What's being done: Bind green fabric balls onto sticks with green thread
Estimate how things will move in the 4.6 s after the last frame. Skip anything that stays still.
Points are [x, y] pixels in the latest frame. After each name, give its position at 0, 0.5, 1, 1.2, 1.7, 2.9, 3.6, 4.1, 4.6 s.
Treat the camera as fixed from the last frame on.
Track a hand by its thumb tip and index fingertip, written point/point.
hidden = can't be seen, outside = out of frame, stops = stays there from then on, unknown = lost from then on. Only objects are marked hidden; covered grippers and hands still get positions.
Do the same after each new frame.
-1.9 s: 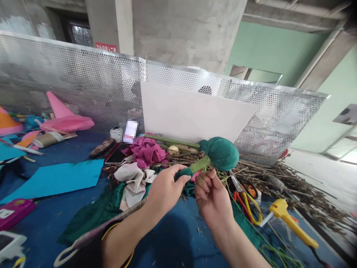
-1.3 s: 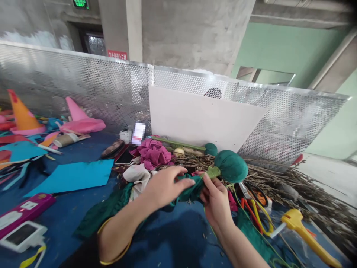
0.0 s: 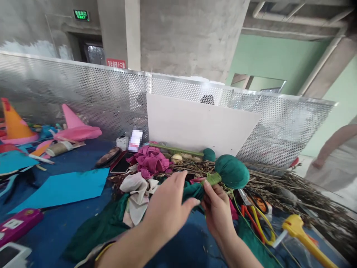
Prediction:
stick with green fabric ball: [204, 185] [202, 184] [201, 186] [201, 186] [200, 183] [196, 181] [197, 195] [204, 205] [205, 205]
green thread: [239, 208] [239, 209] [237, 211] [238, 212] [239, 206] [218, 191] [223, 235] [216, 228] [215, 226]
left hand: [191, 199]/[187, 173] [200, 198]/[197, 200] [202, 202]/[202, 193] [194, 199]/[199, 192] [196, 190]/[197, 191] [191, 186]/[195, 181] [193, 198]/[196, 197] [196, 208]/[201, 207] [199, 207]/[206, 203]
right hand: [205, 181]/[202, 183] [203, 183]/[199, 182] [201, 186]/[199, 185] [201, 186]/[199, 185] [204, 183]/[200, 179] [203, 195]/[197, 204] [209, 188]/[199, 192] [208, 179]/[201, 185] [208, 178]/[201, 185]

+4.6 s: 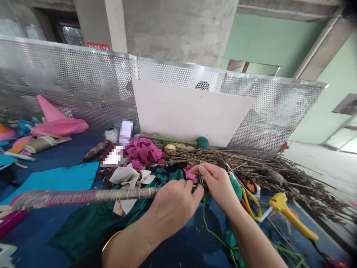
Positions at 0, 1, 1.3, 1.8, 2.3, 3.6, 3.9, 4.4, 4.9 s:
stick with green fabric ball: [195, 191] [188, 172] [181, 163] [186, 170] [187, 170] [196, 188] [194, 188] [192, 178] [188, 179]
green thread: [204, 209] [206, 185] [212, 176] [196, 211] [192, 210] [211, 209] [210, 210] [217, 205] [205, 185]
left hand: [189, 194]/[196, 189] [185, 176]/[187, 175] [178, 167]/[179, 163] [189, 180]/[187, 178] [183, 179]/[187, 174] [184, 190]/[193, 184] [188, 191]/[197, 184] [176, 182]/[187, 177] [184, 186]/[188, 178]
right hand: [198, 165]/[191, 172] [205, 163]/[204, 161] [188, 178]/[187, 190] [200, 176]/[197, 196] [194, 182]/[190, 202] [199, 165]/[197, 178] [199, 166]/[199, 178] [212, 163]/[211, 173] [213, 166]/[219, 163]

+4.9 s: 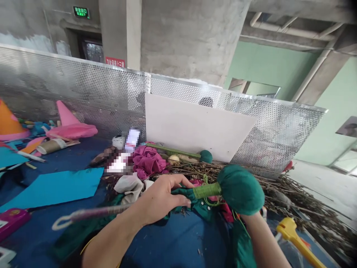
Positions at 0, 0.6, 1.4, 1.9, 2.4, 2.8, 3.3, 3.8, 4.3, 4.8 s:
stick with green fabric ball: [195, 194] [190, 178] [194, 183] [194, 198] [198, 205] [200, 205] [200, 196] [199, 193] [189, 176] [193, 183]
green thread: [211, 201] [205, 191] [220, 196] [207, 196] [204, 194] [209, 195] [220, 213] [211, 199] [205, 181] [223, 195]
left hand: [192, 200]/[195, 192] [189, 188]/[188, 179] [189, 192]/[191, 184] [190, 204]/[192, 199] [190, 208]/[192, 204] [192, 208]/[196, 203] [186, 199]/[195, 197] [195, 199]/[195, 192] [190, 185]/[188, 182] [195, 192]/[194, 189]
right hand: [219, 181]/[225, 179] [203, 200]/[197, 211] [205, 196]/[203, 219] [203, 188]/[203, 203] [200, 183]/[199, 199] [204, 180]/[199, 192] [210, 183]/[208, 192] [226, 174]/[228, 173] [201, 188]/[198, 202] [208, 188]/[207, 209]

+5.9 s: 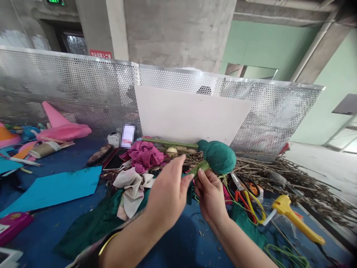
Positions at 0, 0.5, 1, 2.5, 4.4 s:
stick with green fabric ball: [193, 173] [188, 176] [189, 176] [195, 189] [190, 174]
green thread: [225, 185] [225, 187] [227, 187] [210, 185] [210, 185]
left hand: [188, 172]/[186, 157] [189, 188]/[186, 191] [190, 182]/[184, 194] [190, 193]/[190, 193] [188, 178]/[188, 179]
right hand: [199, 169]/[203, 180] [195, 172]/[194, 177] [196, 172]/[194, 174] [208, 164]/[203, 178] [210, 168]/[210, 164]

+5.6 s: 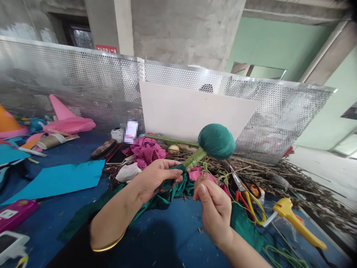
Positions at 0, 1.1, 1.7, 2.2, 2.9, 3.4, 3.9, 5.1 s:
stick with green fabric ball: [186, 165] [194, 189] [201, 190] [194, 182] [189, 166] [190, 168] [192, 168] [199, 191]
green thread: [219, 179] [207, 168] [209, 167] [216, 168] [221, 177] [204, 172] [216, 178] [206, 186]
left hand: [187, 172]/[186, 173] [187, 193]/[191, 190] [192, 191]/[199, 186] [184, 185]/[189, 180] [189, 174]/[187, 170] [190, 180]/[189, 167] [189, 178]/[190, 170] [191, 190]/[195, 190]
right hand: [201, 187]/[198, 205] [198, 170]/[190, 177] [199, 168]/[194, 179] [234, 161]/[234, 175] [191, 180]/[190, 189] [208, 173]/[205, 193] [205, 177]/[204, 199] [201, 168]/[200, 181]

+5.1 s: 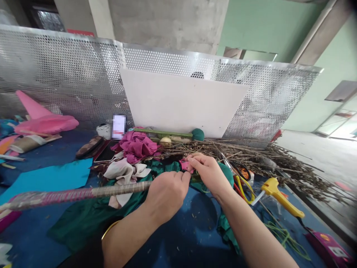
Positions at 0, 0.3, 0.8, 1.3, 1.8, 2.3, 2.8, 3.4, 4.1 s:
stick with green fabric ball: [189, 181] [191, 181] [182, 170] [179, 162] [178, 157] [180, 161] [180, 169] [185, 179] [189, 181]
green thread: [195, 176] [197, 173] [200, 157] [202, 160] [205, 165] [205, 166] [189, 174] [189, 174] [202, 186]
left hand: [180, 181]/[185, 180] [183, 182]/[190, 179] [173, 175]/[178, 169] [180, 173]/[177, 165] [178, 167]/[175, 163] [178, 171]/[178, 163] [176, 175]/[178, 169] [178, 184]/[182, 178] [182, 183]/[187, 183]
right hand: [189, 158]/[189, 171] [189, 158]/[191, 172] [218, 149]/[215, 157] unknown

